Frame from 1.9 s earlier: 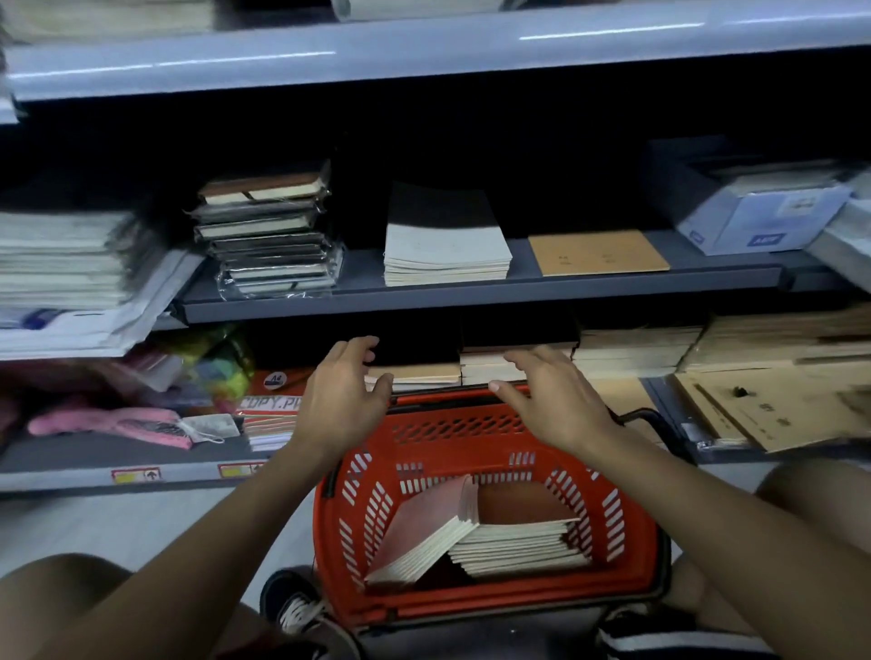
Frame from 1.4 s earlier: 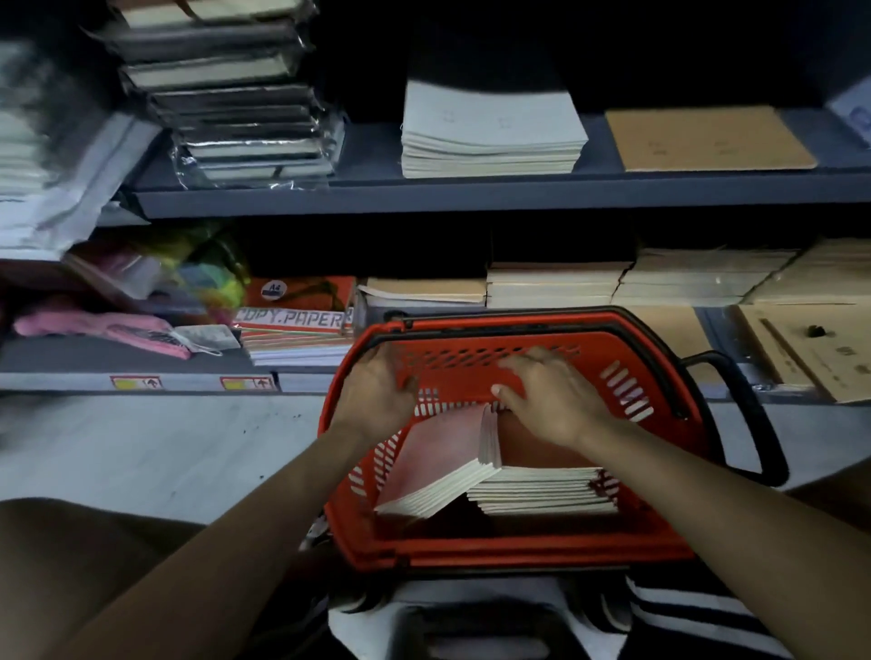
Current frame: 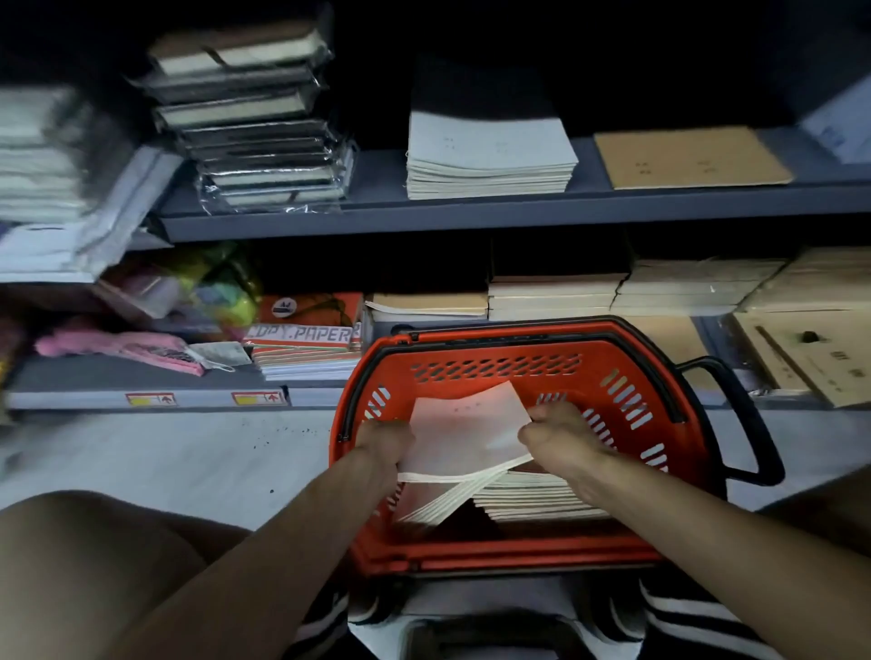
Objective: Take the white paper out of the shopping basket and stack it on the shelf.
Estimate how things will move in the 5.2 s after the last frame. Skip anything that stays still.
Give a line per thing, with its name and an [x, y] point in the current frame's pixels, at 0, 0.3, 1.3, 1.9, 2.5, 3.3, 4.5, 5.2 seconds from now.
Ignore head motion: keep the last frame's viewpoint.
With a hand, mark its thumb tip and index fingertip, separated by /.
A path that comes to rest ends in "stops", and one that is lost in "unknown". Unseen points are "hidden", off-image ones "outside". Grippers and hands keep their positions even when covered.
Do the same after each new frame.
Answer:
white paper booklets: [463, 433] [474, 424] [512, 203] [491, 84] [486, 106] [487, 121] stops
white paper booklets: [429, 499] [429, 499] [429, 499] [429, 499] [429, 499] [429, 499] [429, 499] [455, 452]
left hand: [413, 438]/[410, 433] [412, 417]/[407, 414] [414, 254]/[419, 187] [419, 91]/[421, 83] [466, 157]/[417, 103] [439, 169]/[415, 110] [427, 411]/[421, 394] [426, 459]/[422, 468]
right hand: [523, 443]/[503, 438] [555, 442]/[521, 425] [607, 266]/[611, 190] [564, 88]/[562, 66] [519, 162]/[557, 123] [533, 172]/[563, 139] [505, 415]/[502, 398] [483, 443]/[497, 449]

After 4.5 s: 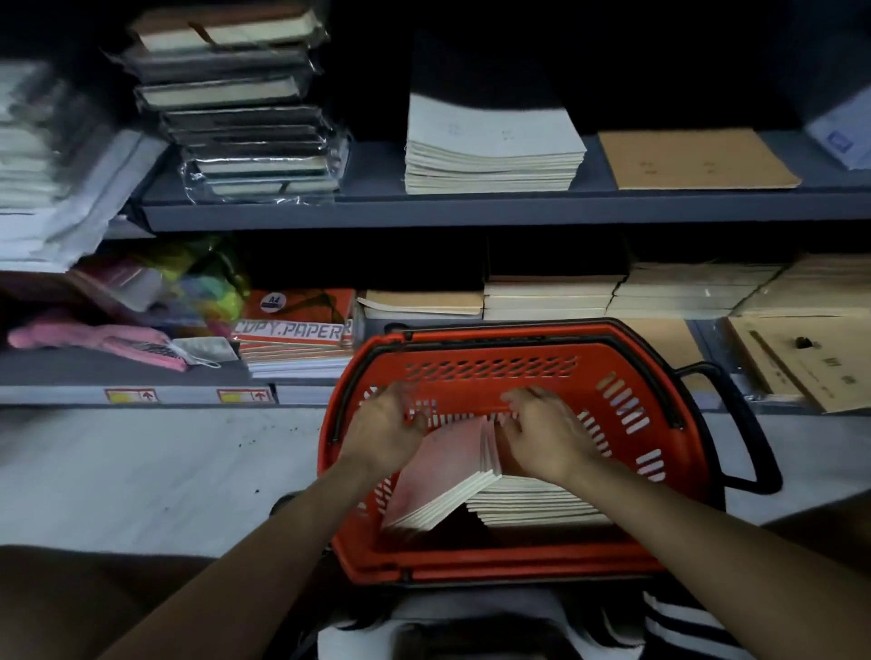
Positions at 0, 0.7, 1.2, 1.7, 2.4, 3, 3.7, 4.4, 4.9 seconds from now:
white paper booklets: [442, 469] [448, 453] [452, 446] [479, 426] [528, 225] [503, 65] [490, 96] stops
left hand: [421, 413]/[414, 394] [417, 460]/[413, 469] [390, 443]/[387, 442] [410, 425]/[418, 419] [401, 248]/[402, 200] [430, 56]/[442, 49] [473, 151]/[423, 82] [457, 153]/[424, 66] [428, 210]/[391, 125]
right hand: [502, 418]/[499, 400] [478, 445]/[491, 452] [502, 449]/[492, 449] [564, 456]/[534, 432] [660, 292]/[664, 219] [592, 94]/[569, 72] [528, 133]/[560, 109] [535, 164]/[569, 115] [563, 228]/[594, 164]

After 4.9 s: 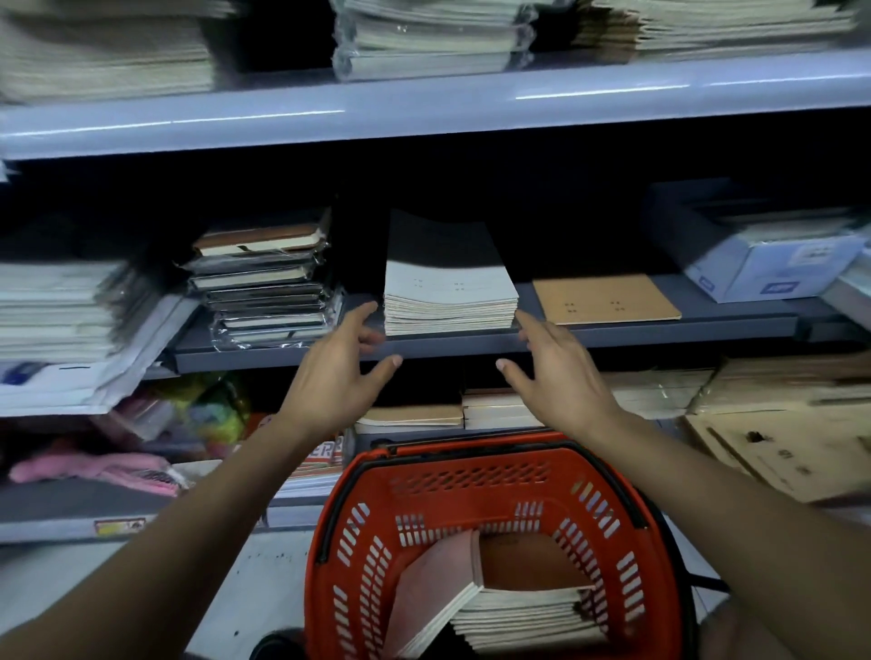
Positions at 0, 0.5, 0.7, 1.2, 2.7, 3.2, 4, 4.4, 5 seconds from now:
white paper booklets: [433, 588] [433, 588] [433, 588] [429, 581] [460, 538] [475, 476] [437, 264] [436, 252] [437, 253]
left hand: [399, 355]/[371, 298] [394, 447]/[378, 397] [401, 482]/[393, 446] [414, 567]/[403, 575] [405, 554]/[422, 551] [401, 505]/[431, 495] [382, 279]/[393, 282] [389, 247]/[385, 247] [381, 246]/[377, 261]
right hand: [503, 361]/[521, 313] [500, 446]/[513, 401] [493, 477]/[502, 440] [464, 537]/[482, 550] [525, 546]/[491, 516] [567, 491]/[527, 429] [499, 278]/[515, 244] [488, 251]/[504, 261] [487, 262]/[486, 259]

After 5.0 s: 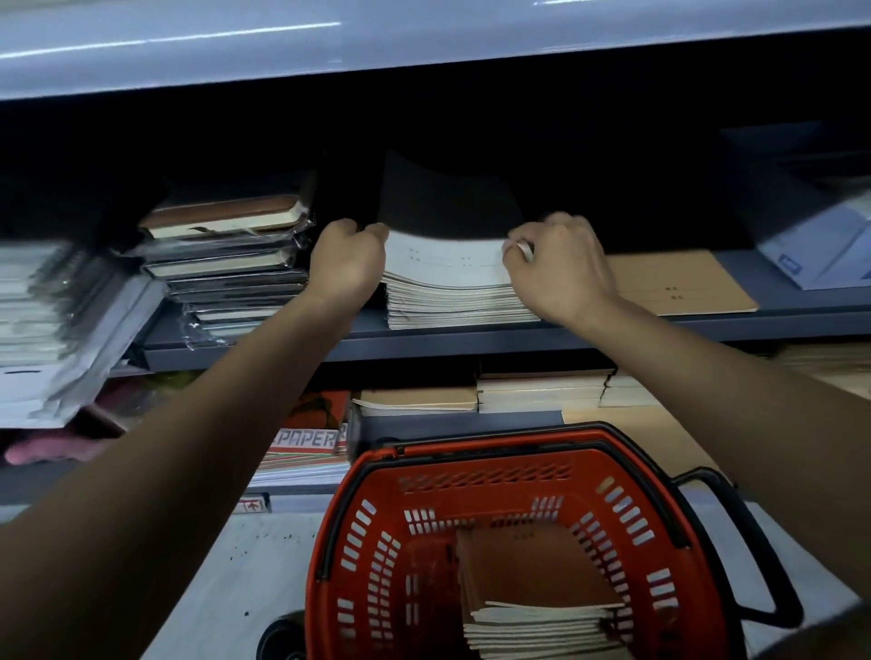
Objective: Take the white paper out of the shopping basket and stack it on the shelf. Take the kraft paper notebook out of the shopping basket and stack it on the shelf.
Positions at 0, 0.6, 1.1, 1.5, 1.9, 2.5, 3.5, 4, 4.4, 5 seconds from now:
kraft paper notebooks: [533, 566] [533, 566] [533, 566] [533, 566] [537, 569] [534, 568] [551, 564] [660, 498] [716, 353] [685, 246]
left hand: [381, 221]/[377, 238] [362, 297]/[376, 300] [402, 387]/[416, 392] [452, 468]/[462, 480] [461, 563]/[478, 562] [501, 568]/[491, 571] [492, 580]/[487, 552] [570, 579]/[590, 551] [619, 425]/[653, 391] [629, 261]/[629, 233]
right hand: [515, 241]/[512, 235] [547, 293]/[556, 270] [592, 386]/[600, 368] [606, 479]/[611, 472] [592, 565]/[606, 588] [587, 574]/[590, 582] [629, 614]/[617, 582] [772, 572]/[763, 541] [835, 439]/[808, 407] [778, 266]/[770, 233]

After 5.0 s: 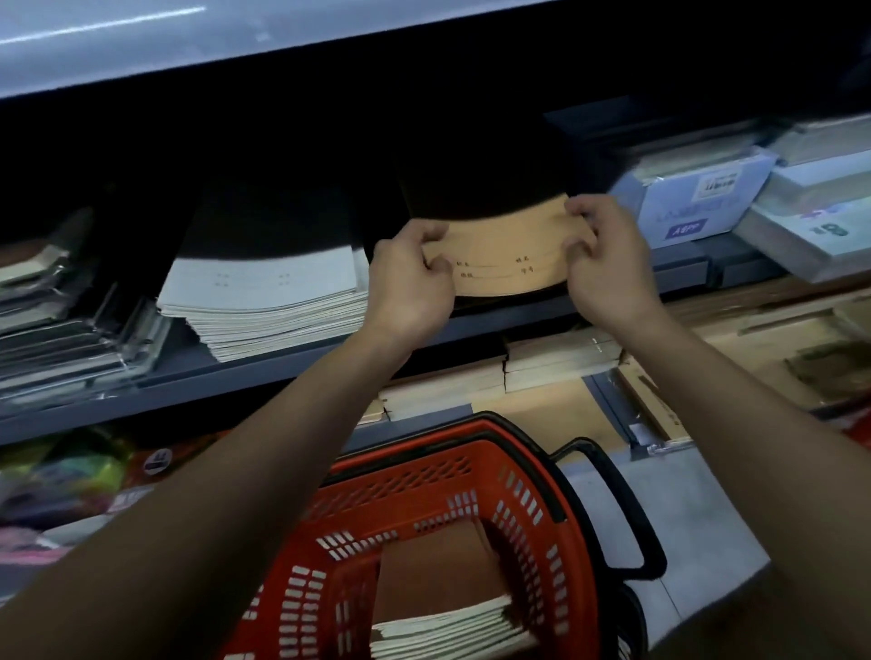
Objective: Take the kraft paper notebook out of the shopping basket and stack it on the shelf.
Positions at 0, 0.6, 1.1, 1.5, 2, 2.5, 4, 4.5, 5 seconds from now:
kraft paper notebooks: [497, 231] [483, 253] [483, 253] [481, 277] stops
kraft paper notebooks: [435, 572] [435, 572] [435, 572] [435, 572] [435, 572] [435, 572] [429, 578] [432, 570] [469, 470]
left hand: [439, 254]/[439, 226] [472, 301]/[435, 271] [463, 293]/[433, 267] [446, 323]/[419, 282] [358, 429]/[335, 391] [346, 567]/[337, 548] [387, 624]/[404, 611] [355, 608]/[370, 588] [371, 574]/[408, 522]
right hand: [577, 239]/[569, 208] [522, 290]/[537, 255] [528, 292]/[542, 255] [536, 300]/[562, 252] [494, 417]/[512, 364] [488, 552]/[489, 550] [500, 599]/[499, 585] [525, 604]/[524, 598] [609, 534]/[591, 539]

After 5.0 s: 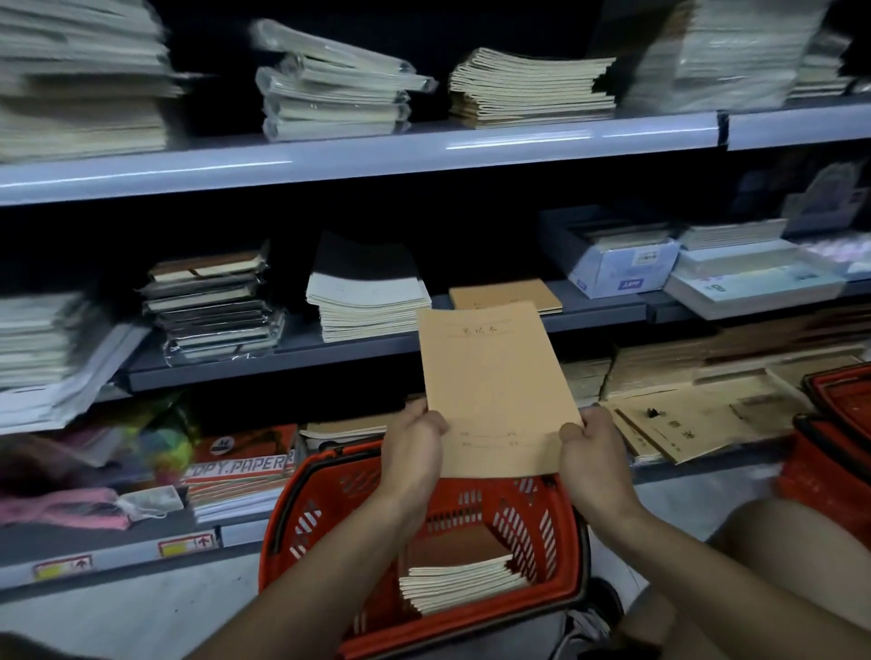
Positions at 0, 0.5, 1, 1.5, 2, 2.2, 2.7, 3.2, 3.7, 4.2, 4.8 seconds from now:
kraft paper notebooks: [495, 391] [501, 285] [505, 277] [496, 288] [498, 287] [502, 294] stops
kraft paper notebooks: [452, 547] [452, 547] [452, 547] [452, 547] [452, 547] [452, 547] [452, 547] [452, 547] [448, 546] [451, 524] [475, 482]
left hand: [443, 429]/[463, 408] [466, 325]/[475, 322] [467, 274]/[472, 274] [494, 308]/[473, 296] [489, 309]/[465, 292] [481, 321]/[464, 299] [445, 372]/[431, 340] [395, 476]/[397, 466] [411, 548]/[421, 544] [404, 530]/[409, 515] [422, 519]/[432, 503]
right hand: [574, 422]/[565, 424] [566, 312]/[557, 305] [553, 285]/[545, 289] [539, 286]/[541, 287] [518, 309]/[539, 290] [520, 313]/[549, 288] [509, 349]/[534, 318] [476, 462]/[484, 454] [492, 538]/[501, 534] [477, 516]/[472, 519] [537, 487]/[530, 497]

